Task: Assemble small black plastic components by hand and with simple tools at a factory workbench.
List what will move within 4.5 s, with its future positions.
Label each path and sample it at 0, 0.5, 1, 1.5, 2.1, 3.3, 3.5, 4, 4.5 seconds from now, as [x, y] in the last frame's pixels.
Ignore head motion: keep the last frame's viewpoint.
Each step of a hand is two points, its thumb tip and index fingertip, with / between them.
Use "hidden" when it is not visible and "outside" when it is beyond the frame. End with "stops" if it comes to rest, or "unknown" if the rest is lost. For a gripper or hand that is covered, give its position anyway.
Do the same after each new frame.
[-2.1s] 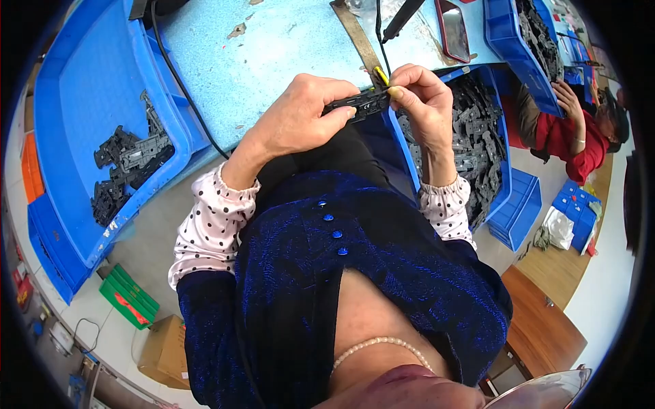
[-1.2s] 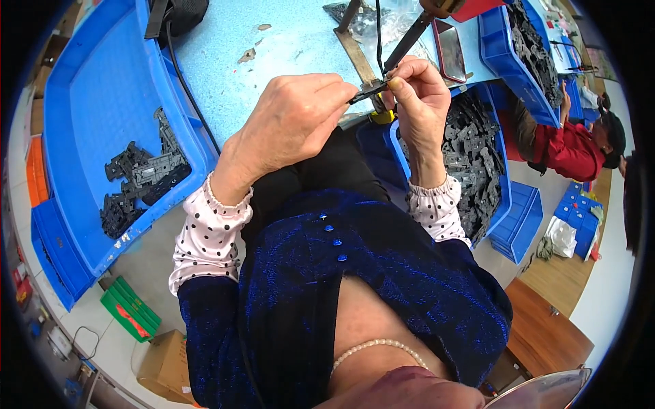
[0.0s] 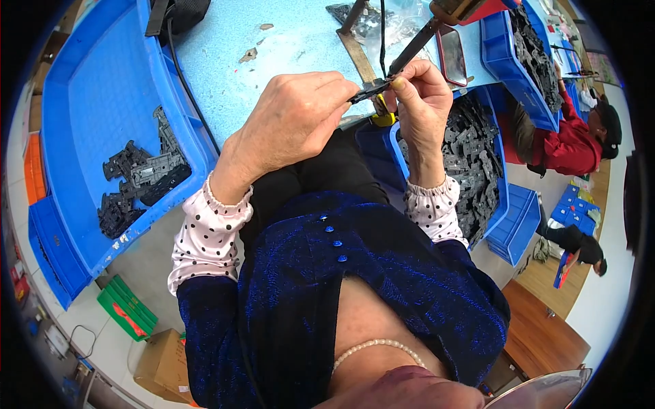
black plastic toy car chassis: [362, 94] [363, 96] [389, 105] hidden hidden hidden hidden hidden hidden
black plastic toy car chassis: hidden hidden hidden hidden [149, 135] [333, 81] [352, 105] [370, 122] [368, 125]
left hand: [342, 106]/[354, 94] [346, 106]/[356, 96] [367, 124]/[371, 110] [118, 147]/[112, 124] [145, 143]/[140, 139] [326, 103]/[328, 89] [346, 116]/[352, 108] [366, 130]/[375, 126] [361, 136]/[372, 132]
right hand: [394, 80]/[400, 78] [395, 81]/[401, 79] [404, 95]/[405, 91] [482, 174]/[484, 173] [404, 35]/[405, 31] [417, 72]/[414, 71] [413, 84]/[409, 85] [405, 94]/[404, 95] [396, 103]/[400, 106]

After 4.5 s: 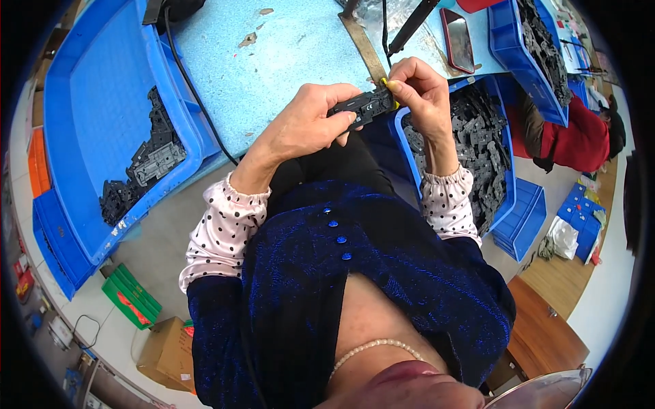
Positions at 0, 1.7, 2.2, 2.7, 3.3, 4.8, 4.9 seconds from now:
black plastic toy car chassis: [360, 107] [366, 73] [366, 76] [364, 75] [431, 126] hidden hidden
black plastic toy car chassis: hidden hidden hidden hidden hidden [313, 79] [328, 80]
left hand: [352, 119]/[364, 115] [339, 84]/[360, 68] [339, 85]/[360, 66] [339, 86]/[357, 69] [340, 110]/[351, 85] [315, 86]/[306, 73] [328, 83]/[318, 71]
right hand: [391, 83]/[396, 87] [398, 57]/[398, 63] [399, 59]/[399, 65] [398, 59]/[398, 65] [455, 94]/[448, 91] [426, 28]/[423, 24] [433, 40]/[432, 36]

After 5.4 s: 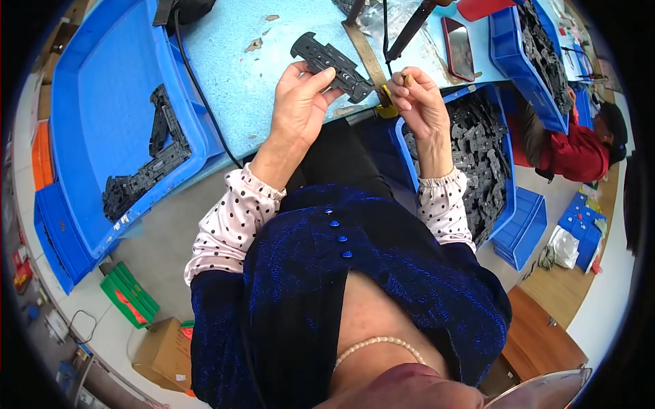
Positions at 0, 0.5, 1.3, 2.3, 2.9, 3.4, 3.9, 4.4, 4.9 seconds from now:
black plastic toy car chassis: [333, 67] [340, 71] [343, 87] [334, 83] [333, 83] [331, 80] [333, 81] [327, 92] hidden
left hand: [328, 71]/[321, 58] [340, 76]/[332, 63] [352, 100]/[340, 78] [343, 95]/[330, 81] [342, 94]/[329, 82] [342, 93]/[329, 80] [341, 93]/[328, 81] [342, 105]/[337, 87] [105, 142]/[98, 119]
right hand: [411, 79]/[406, 76] [397, 79]/[392, 80] [391, 88]/[392, 89] [395, 69]/[396, 70] [394, 68]/[394, 70] unknown

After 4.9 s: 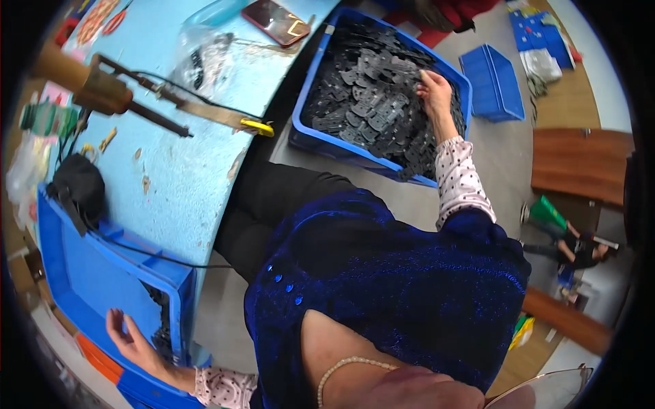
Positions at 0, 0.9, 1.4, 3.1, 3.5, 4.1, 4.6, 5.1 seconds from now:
black plastic toy car chassis: hidden hidden [129, 318] [212, 156] [193, 172] [200, 183] [205, 185] [196, 195]
left hand: [125, 320]/[110, 311] [141, 307]/[137, 305] [123, 332]/[118, 329] [210, 181]/[207, 172] [205, 178]/[197, 169] [213, 179]/[199, 169] [226, 181]/[209, 174] [214, 190]/[193, 182]
right hand: [420, 73]/[419, 71] [315, 66]/[321, 67] [219, 73]/[217, 69] [237, 79]/[233, 79] [240, 136]/[240, 139] [237, 138]/[237, 138] [240, 144]/[243, 140] [229, 137]/[231, 137]

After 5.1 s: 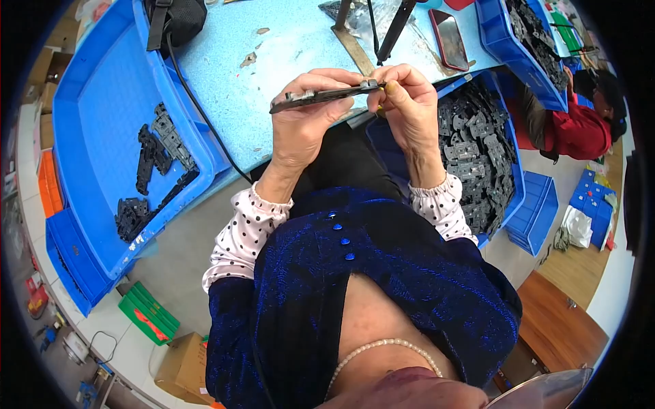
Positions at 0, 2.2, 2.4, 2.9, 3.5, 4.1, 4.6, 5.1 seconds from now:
black plastic toy car chassis: hidden hidden hidden hidden [166, 136] [301, 94] [302, 74] [317, 84]

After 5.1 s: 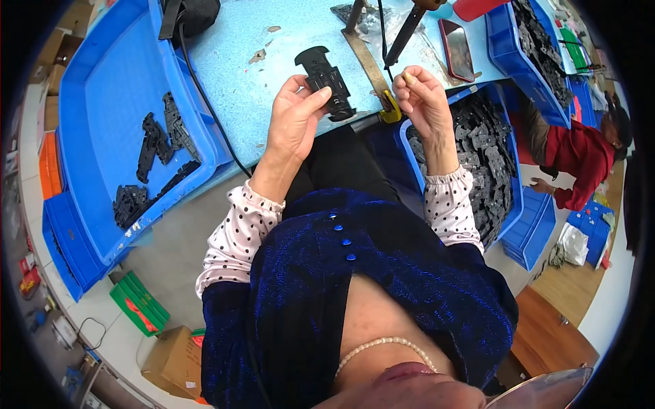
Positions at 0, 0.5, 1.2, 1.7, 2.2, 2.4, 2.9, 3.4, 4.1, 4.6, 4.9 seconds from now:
black plastic toy car chassis: [325, 83] [319, 86] [318, 88] [321, 87] [330, 91] [331, 91] [340, 96] [349, 103] [343, 95] stops
left hand: [327, 90]/[319, 78] [324, 87]/[314, 73] [321, 86]/[310, 80] [325, 87]/[314, 81] [332, 89]/[320, 81] [334, 92]/[320, 80] [343, 97]/[330, 85] [357, 111]/[343, 94] unknown
right hand: [411, 75]/[405, 73] [386, 83]/[384, 81] [379, 80]/[376, 76] [382, 78]/[381, 77] [382, 78]/[384, 79] [384, 79]/[385, 80] [394, 85]/[395, 86] [401, 86]/[399, 87] [399, 72]/[398, 73] stops

